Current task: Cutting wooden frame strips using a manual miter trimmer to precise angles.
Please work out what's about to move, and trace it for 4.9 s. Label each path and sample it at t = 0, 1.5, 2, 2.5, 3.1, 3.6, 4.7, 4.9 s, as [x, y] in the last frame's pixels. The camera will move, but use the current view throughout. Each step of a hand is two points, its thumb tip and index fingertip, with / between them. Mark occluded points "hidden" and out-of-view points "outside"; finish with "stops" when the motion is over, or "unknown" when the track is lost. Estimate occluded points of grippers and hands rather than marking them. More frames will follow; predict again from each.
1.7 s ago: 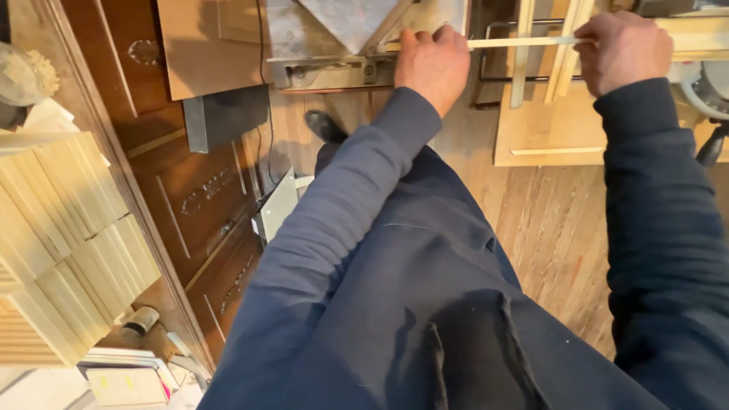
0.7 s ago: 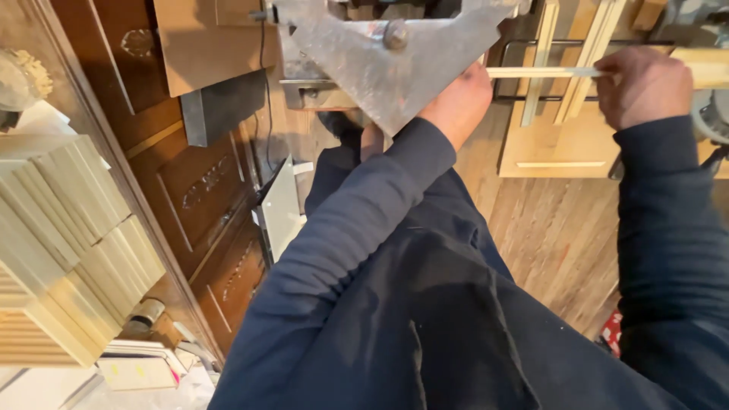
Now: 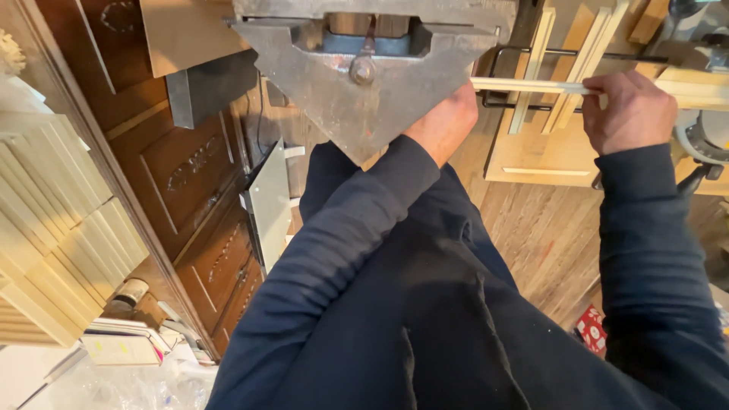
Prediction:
pale wooden frame strip: [530, 85] [525, 85] [573, 128] [519, 174] [489, 205] [499, 216] [497, 151] [541, 141]
small wooden offcut: hidden hidden hidden hidden [458, 187] [451, 220] hidden hidden
left hand: [450, 96]/[446, 71] [440, 88]/[439, 75] [458, 97]/[456, 93] [491, 169]/[495, 158] [503, 175]/[497, 177] [495, 214]/[507, 207] [491, 185]/[490, 175] [501, 198]/[504, 191]
right hand: [598, 97]/[595, 92] [570, 99]/[577, 94] [544, 210]/[546, 201] [475, 227]/[463, 222] [490, 244]/[463, 244] [481, 253]/[473, 234] [506, 216]/[512, 207] [582, 189]/[583, 181]

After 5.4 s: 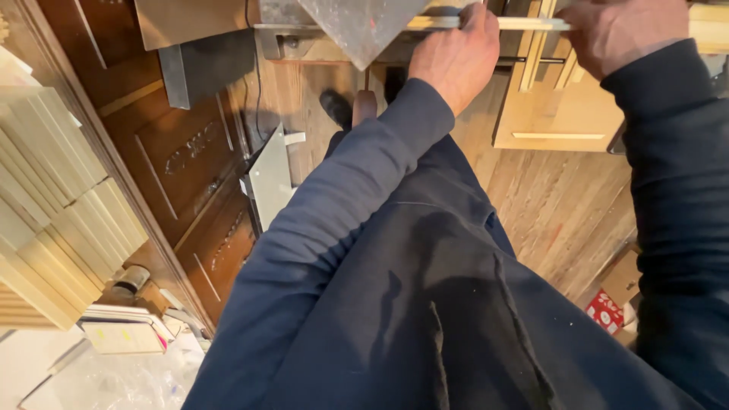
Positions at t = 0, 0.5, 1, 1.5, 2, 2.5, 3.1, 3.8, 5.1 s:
pale wooden frame strip: [515, 23] [538, 24] [538, 24] [535, 27] [536, 25] [538, 25] [548, 29] [537, 36] [502, 20]
left hand: [474, 39]/[474, 15] [498, 43]/[481, 23] [496, 45]/[478, 21] [497, 48]/[473, 22] [486, 45]/[471, 21] [485, 46]/[472, 14] [463, 49]/[470, 21] [478, 74]/[487, 25] [448, 22]/[455, 8]
right hand: [582, 26]/[579, 25] [625, 45]/[628, 26] [640, 48]/[639, 37] [631, 45]/[642, 40] [630, 46]/[633, 33] [627, 44]/[640, 38] [600, 38]/[611, 26] [549, 40]/[548, 32] [526, 23]/[513, 14]

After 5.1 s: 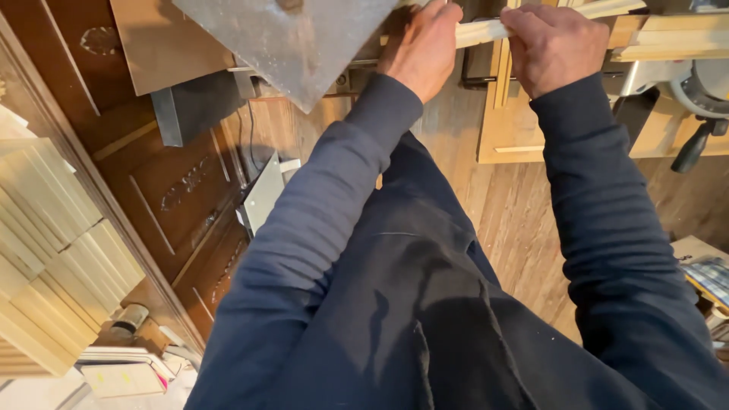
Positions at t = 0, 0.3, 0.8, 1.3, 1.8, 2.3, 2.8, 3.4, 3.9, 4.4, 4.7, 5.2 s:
pale wooden frame strip: [501, 27] [495, 31] [480, 35] [475, 38] [474, 38] [470, 38] [471, 40] [479, 44] [477, 39] [474, 40] stops
left hand: [449, 33]/[454, 19] [470, 50]/[453, 19] [469, 49]/[446, 38] [461, 52]/[431, 38] [467, 57]/[443, 49] [451, 62]/[425, 42] [446, 70]/[429, 58] [440, 75]/[433, 52] [441, 51]/[435, 30] [440, 61]/[438, 33] [437, 59]/[431, 28] [437, 55]/[431, 31]
right hand: [525, 28]/[512, 21] [520, 34]/[506, 21] [505, 35]/[492, 27] [502, 40]/[490, 29] [499, 37]/[491, 28] [494, 38]/[489, 29] [489, 43]/[484, 32] [488, 44]/[491, 41] [487, 39]/[492, 42] [481, 49]/[488, 38] [481, 54]/[491, 36] [479, 48]/[487, 30]

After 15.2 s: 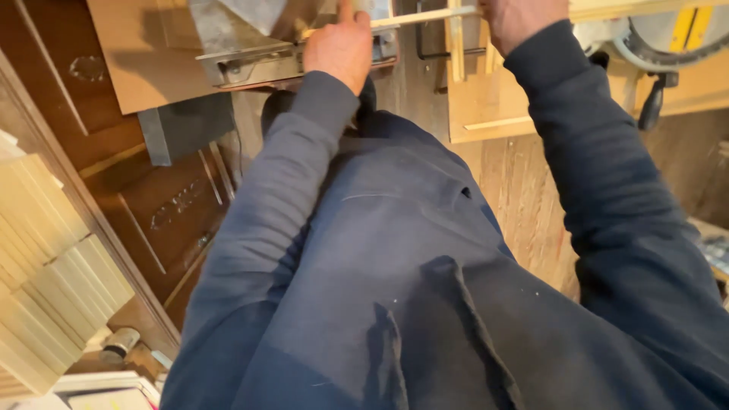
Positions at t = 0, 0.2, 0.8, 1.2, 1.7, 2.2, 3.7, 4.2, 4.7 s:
pale wooden frame strip: [439, 15] [428, 12] [411, 22] [411, 23] [412, 25] [414, 24] stops
left hand: [356, 34]/[353, 27] [363, 37]/[359, 30] [373, 45]/[366, 31] [368, 45]/[359, 29] [368, 55]/[362, 29] [371, 58]/[363, 42] [373, 55]/[366, 32] [373, 52]/[366, 28] [370, 46]/[363, 22]

